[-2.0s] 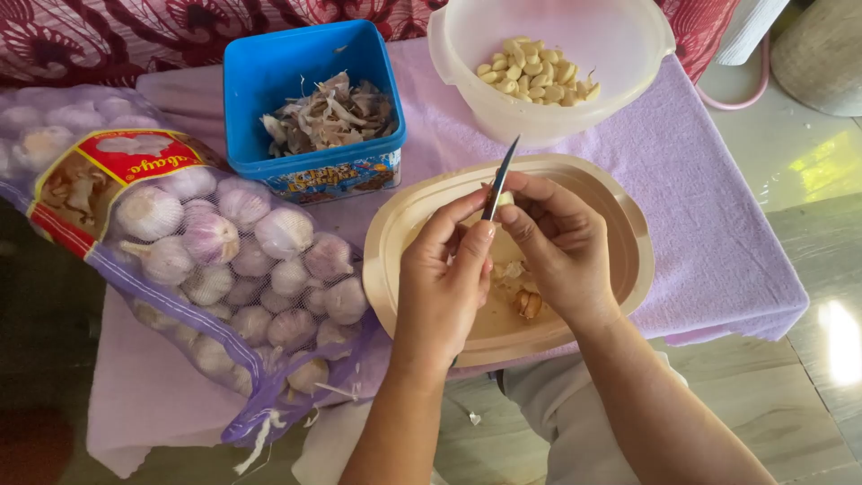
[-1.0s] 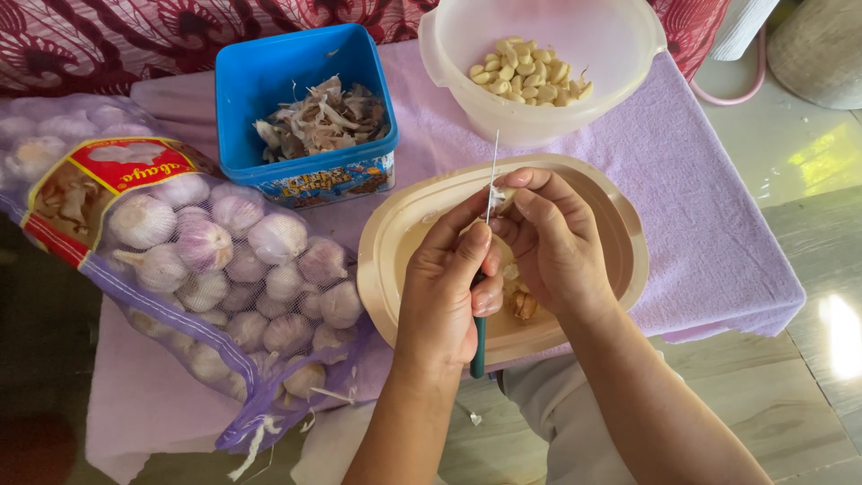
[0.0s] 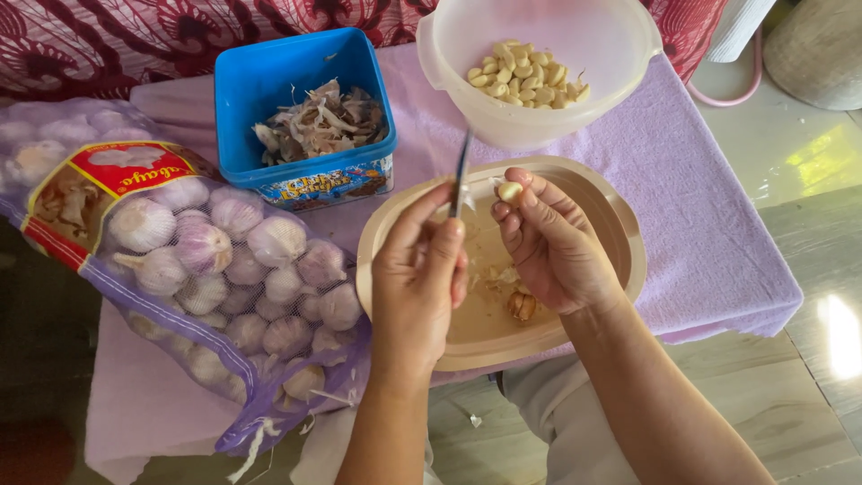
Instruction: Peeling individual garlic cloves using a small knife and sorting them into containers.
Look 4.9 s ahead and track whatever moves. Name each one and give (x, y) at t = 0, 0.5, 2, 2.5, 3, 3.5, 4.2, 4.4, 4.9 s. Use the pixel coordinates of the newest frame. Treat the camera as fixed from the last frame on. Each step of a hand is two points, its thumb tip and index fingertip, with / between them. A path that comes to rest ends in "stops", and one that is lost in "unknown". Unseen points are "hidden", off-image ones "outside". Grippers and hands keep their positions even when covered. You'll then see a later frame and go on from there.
small knife with green handle: (453, 216) (484, 253) (350, 140) (347, 182) (420, 225) (417, 237) (404, 249) (412, 243) (410, 245)
garlic clove: (509, 191) (511, 197) (497, 193) (492, 196) hidden hidden hidden hidden hidden
garlic clove: hidden hidden hidden hidden (535, 281) (491, 263) (429, 237) (434, 233) (448, 227)
left hand: (457, 221)/(452, 182) (491, 239)/(492, 191) (351, 143)/(345, 133) (334, 144)/(324, 105) (420, 188)/(420, 154) (418, 213)/(418, 178) (426, 242)/(423, 239) (428, 246)/(421, 231) (416, 247)/(421, 230)
right hand: (527, 196)/(510, 175) (522, 200)/(510, 177) (509, 206)/(503, 156) (498, 204)/(493, 176) (537, 58)/(544, 19) (514, 252)/(508, 235) (431, 255)/(417, 218) (431, 255)/(428, 212) (461, 229)/(451, 203)

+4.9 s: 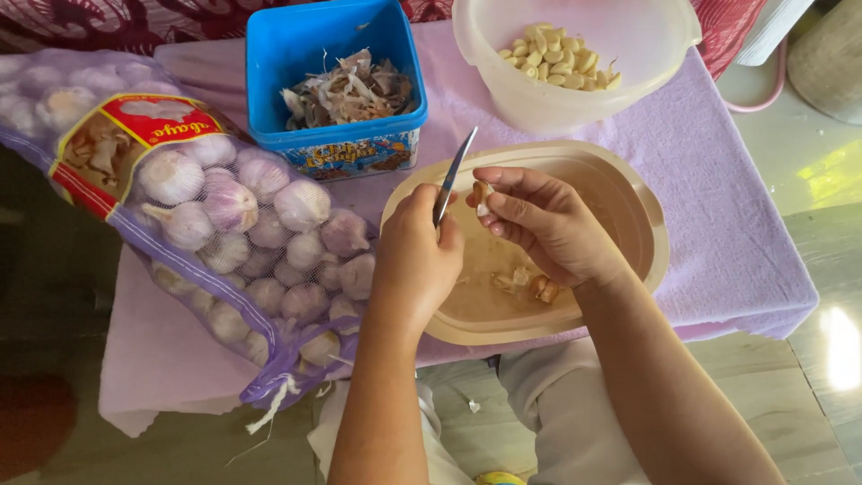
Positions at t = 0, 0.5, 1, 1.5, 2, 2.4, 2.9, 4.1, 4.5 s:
small knife with green handle: (439, 216) (454, 207) (477, 204) (480, 210) (461, 190) (440, 205) (485, 217) (497, 212) (501, 202)
garlic clove: (481, 198) (466, 207) (468, 207) (469, 207) (471, 207) (487, 193) (504, 182) stops
left hand: (445, 218)/(451, 202) (466, 226)/(455, 198) (477, 234)/(465, 208) (474, 240)/(468, 200) (464, 221)/(451, 200) (439, 228)/(436, 203) (501, 206)/(503, 163) (505, 206)/(507, 181) (502, 204)/(504, 187)
right hand: (492, 202)/(483, 177) (465, 217)/(466, 191) (468, 215)/(473, 198) (471, 213)/(476, 199) (468, 217)/(466, 197) (491, 199)/(489, 179) (506, 186)/(503, 170) (514, 185)/(509, 177) (504, 183)/(508, 174)

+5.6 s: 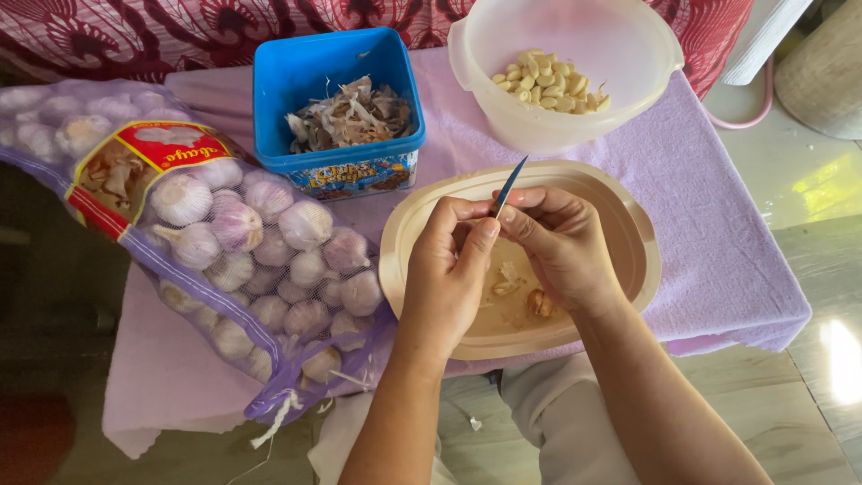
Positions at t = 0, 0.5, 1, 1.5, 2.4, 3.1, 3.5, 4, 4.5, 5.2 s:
small knife with green handle: (492, 221) (493, 222) (475, 214) (465, 205) (491, 224) (495, 229) (483, 246) (486, 225) (483, 245) (483, 249)
garlic clove: (500, 206) (502, 210) (500, 212) (505, 198) stops
left hand: (490, 218)/(495, 207) (493, 220)/(498, 210) (473, 211)/(477, 200) (464, 210)/(465, 195) (496, 219)/(497, 184) (501, 228)/(497, 181) (487, 222)/(499, 190) stops
right hand: (495, 207)/(498, 197) (512, 199)/(503, 188) (515, 219)/(503, 193) (524, 207)/(512, 182) (519, 207)/(523, 187) (515, 203)/(516, 185) (519, 204)/(513, 183) (496, 214)/(504, 187) (505, 203)/(505, 182) (513, 200)/(510, 177)

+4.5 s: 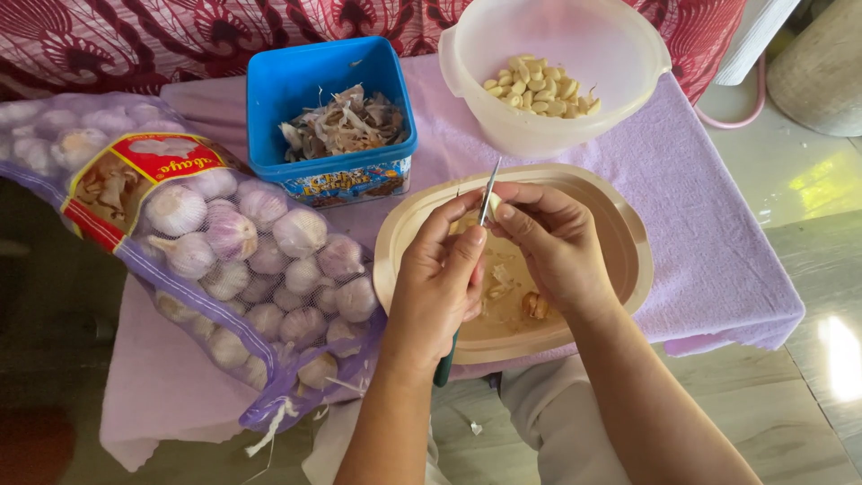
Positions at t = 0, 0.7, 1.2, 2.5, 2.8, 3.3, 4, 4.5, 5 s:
small knife with green handle: (473, 249) (473, 253) (464, 228) (481, 233) (487, 237) (470, 237) (480, 261) (478, 260) (460, 251)
left hand: (482, 228)/(485, 192) (479, 229)/(487, 192) (468, 224)/(472, 186) (483, 230)/(489, 180) (491, 244)/(497, 189) (469, 222)/(481, 178) (487, 238)/(497, 184) (484, 233)/(494, 184) (463, 223)/(464, 173)
right hand: (494, 207)/(494, 187) (502, 203)/(499, 181) (518, 201)/(506, 174) (517, 201)/(502, 170) (511, 201)/(503, 172) (507, 208)/(502, 178) (510, 210)/(509, 186) (512, 212)/(505, 180) (517, 195)/(493, 168)

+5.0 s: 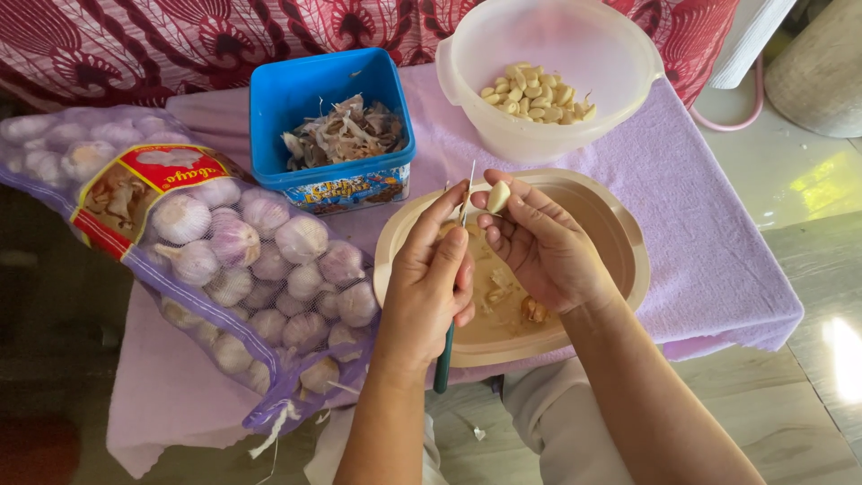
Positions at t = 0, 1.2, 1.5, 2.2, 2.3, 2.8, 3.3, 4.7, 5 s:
small knife with green handle: (458, 256) (448, 238) (358, 237) (360, 234) (368, 236) (392, 225) (456, 239) (471, 244) (470, 242)
garlic clove: hidden hidden hidden hidden hidden hidden (471, 202) (495, 203) (491, 206)
left hand: (460, 228)/(461, 180) (455, 243)/(441, 186) (345, 216)/(327, 178) (345, 215)/(322, 178) (354, 214)/(333, 177) (386, 215)/(364, 179) (458, 240)/(454, 205) (483, 240)/(485, 200) (480, 239)/(482, 199)
right hand: (514, 201)/(490, 174) (497, 171)/(495, 154) (364, 105)/(362, 86) (502, 38)/(510, 9) (497, 68)/(492, 43) (490, 230)/(489, 231) (473, 211)/(472, 192) (501, 210)/(487, 190) (494, 215)/(485, 191)

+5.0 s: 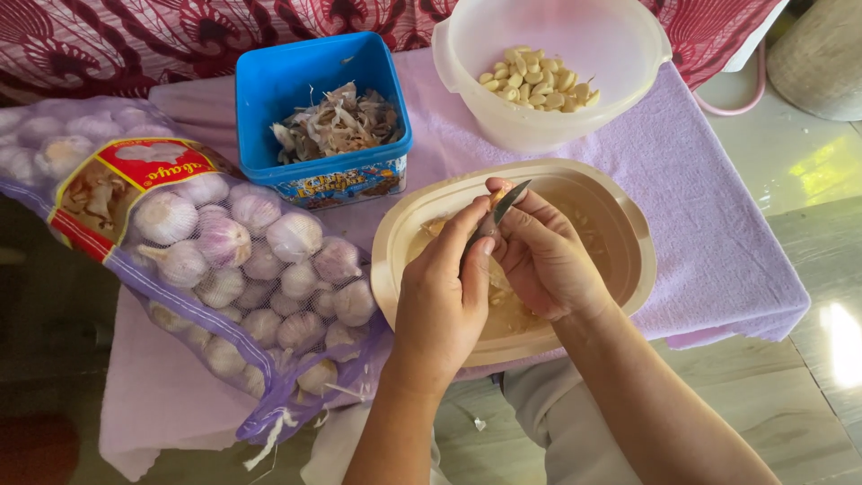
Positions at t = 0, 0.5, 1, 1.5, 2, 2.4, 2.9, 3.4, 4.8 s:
small knife with green handle: (475, 240) (467, 241) (468, 240) (480, 232) (457, 278) (476, 235) (476, 240) (472, 260) (478, 238)
left hand: (486, 237)/(488, 194) (481, 233)/(478, 192) (480, 233)/(479, 192) (478, 229)/(481, 205) (451, 215)/(455, 197) (478, 233)/(472, 195) (485, 234)/(483, 190) (480, 228)/(485, 200) (487, 233)/(485, 196)
right hand: (499, 210)/(489, 184) (478, 219)/(484, 191) (475, 219)/(487, 196) (480, 218)/(490, 204) (492, 211)/(498, 192) (492, 209)/(484, 186) (497, 210)/(492, 187) (499, 207)/(497, 185) (504, 205)/(496, 191)

